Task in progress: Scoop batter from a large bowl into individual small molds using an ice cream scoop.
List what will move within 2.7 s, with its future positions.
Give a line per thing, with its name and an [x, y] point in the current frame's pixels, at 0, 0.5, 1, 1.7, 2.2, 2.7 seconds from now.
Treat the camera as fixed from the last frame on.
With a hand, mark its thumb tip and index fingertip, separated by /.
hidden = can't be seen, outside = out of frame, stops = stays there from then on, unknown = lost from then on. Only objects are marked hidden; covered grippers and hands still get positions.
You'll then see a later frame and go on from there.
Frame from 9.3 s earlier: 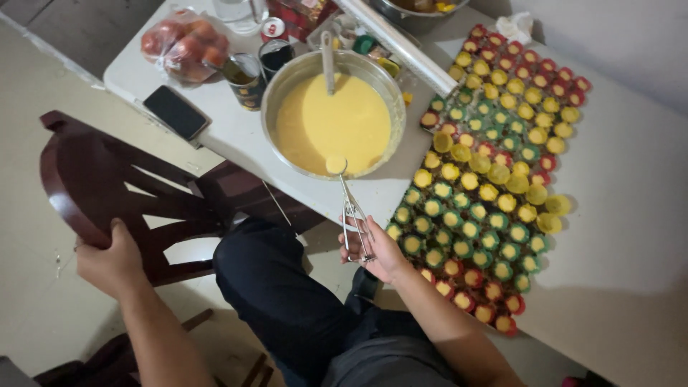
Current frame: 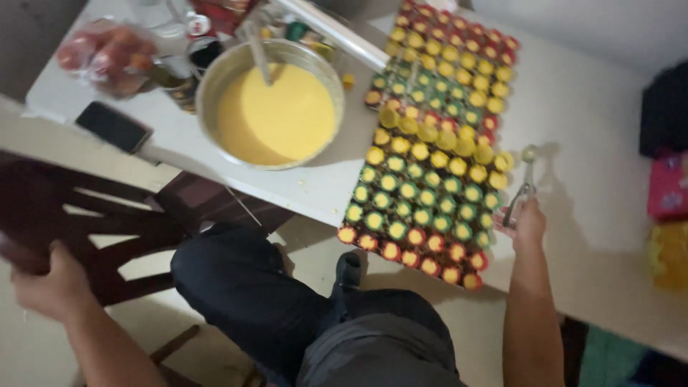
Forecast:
metal ice cream scoop: [523, 187] [316, 127] [259, 145] [283, 156] [300, 188] [299, 188]
left hand: [57, 257]/[31, 252] [49, 257]/[32, 262] [57, 255]/[44, 261] [48, 258]/[34, 263] [49, 257]/[35, 263] [48, 256]/[39, 258]
right hand: [530, 198]/[513, 202] [341, 145]/[346, 145] [261, 146]/[278, 152] [308, 159]/[302, 178] [309, 201]/[304, 209] [310, 204]/[308, 211]

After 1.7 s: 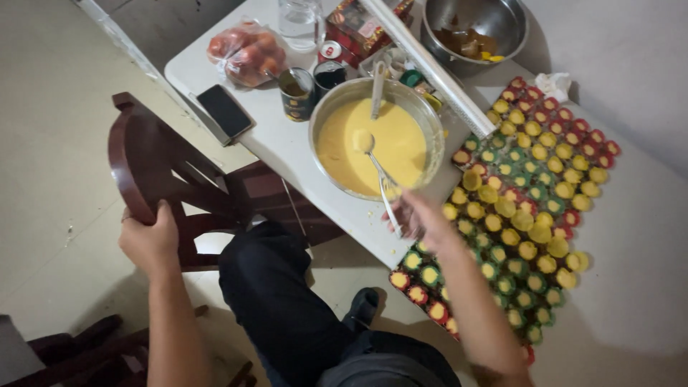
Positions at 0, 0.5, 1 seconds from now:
metal ice cream scoop: [383, 181] [386, 214] [386, 214]
right hand: [406, 191]/[393, 206] [391, 229]/[382, 235] [391, 232]/[385, 238]

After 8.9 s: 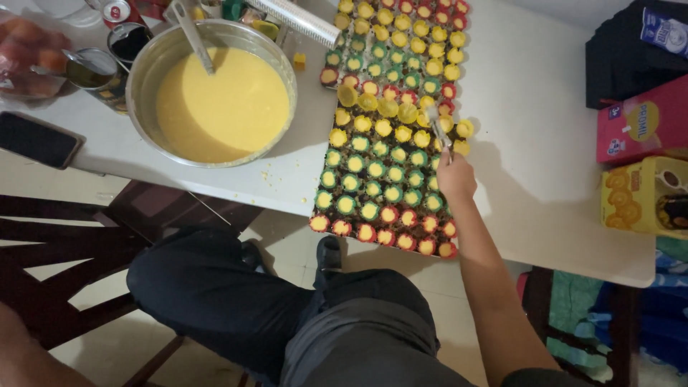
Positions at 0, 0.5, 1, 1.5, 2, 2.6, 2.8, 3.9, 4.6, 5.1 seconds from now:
metal ice cream scoop: [442, 137] [439, 136] [446, 142] [398, 170] [325, 174] [299, 208] [298, 207] [302, 202] [294, 203] [273, 181]
right hand: [446, 150]/[446, 165] [443, 150]/[448, 162] [452, 147]/[438, 162] [406, 194]/[384, 195] [426, 140]/[426, 139] [437, 118]/[436, 121] [434, 118]/[433, 119] [430, 117]/[431, 114] [430, 113]/[433, 107] [312, 228]/[302, 216]

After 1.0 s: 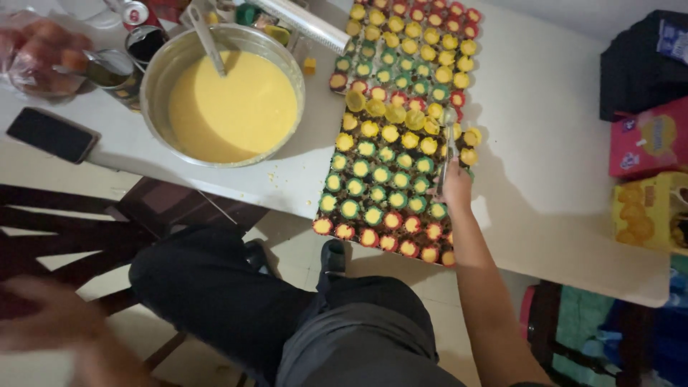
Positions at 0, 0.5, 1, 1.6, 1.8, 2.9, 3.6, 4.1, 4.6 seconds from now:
metal ice cream scoop: [448, 153] [400, 180] [327, 182] [300, 214] [300, 214] [303, 209] [296, 210] [275, 188] [233, 178]
left hand: [48, 289]/[13, 284] [371, 216]/[355, 192] [345, 200]/[341, 202] [320, 231]/[317, 230] [320, 229]/[317, 229] [319, 224]/[319, 221] [313, 224]/[310, 221] [297, 205]/[283, 206] [163, 241]/[156, 237]
right hand: [454, 158]/[440, 173] [407, 204]/[385, 204] [428, 150]/[428, 150] [440, 129]/[439, 132] [438, 129]/[437, 130] [433, 128]/[434, 125] [433, 124]/[436, 118] [312, 235]/[303, 223] [265, 204]/[263, 199]

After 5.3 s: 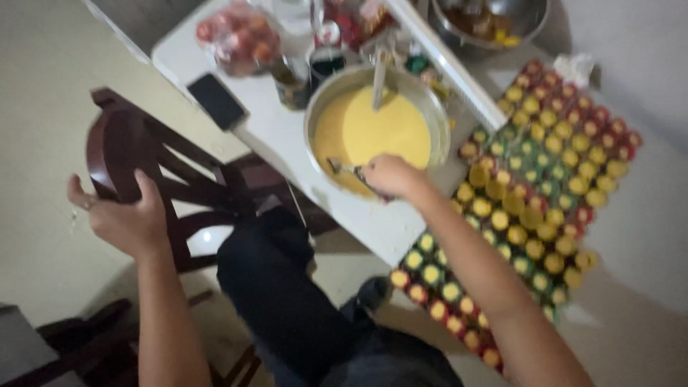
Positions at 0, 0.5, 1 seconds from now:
metal ice cream scoop: [363, 175] [376, 173] [371, 207]
left hand: [141, 177]/[75, 179] [124, 190]/[60, 182] [121, 187]/[70, 178]
right hand: [365, 164]/[375, 183] [394, 174]/[381, 184] [365, 244]/[363, 230]

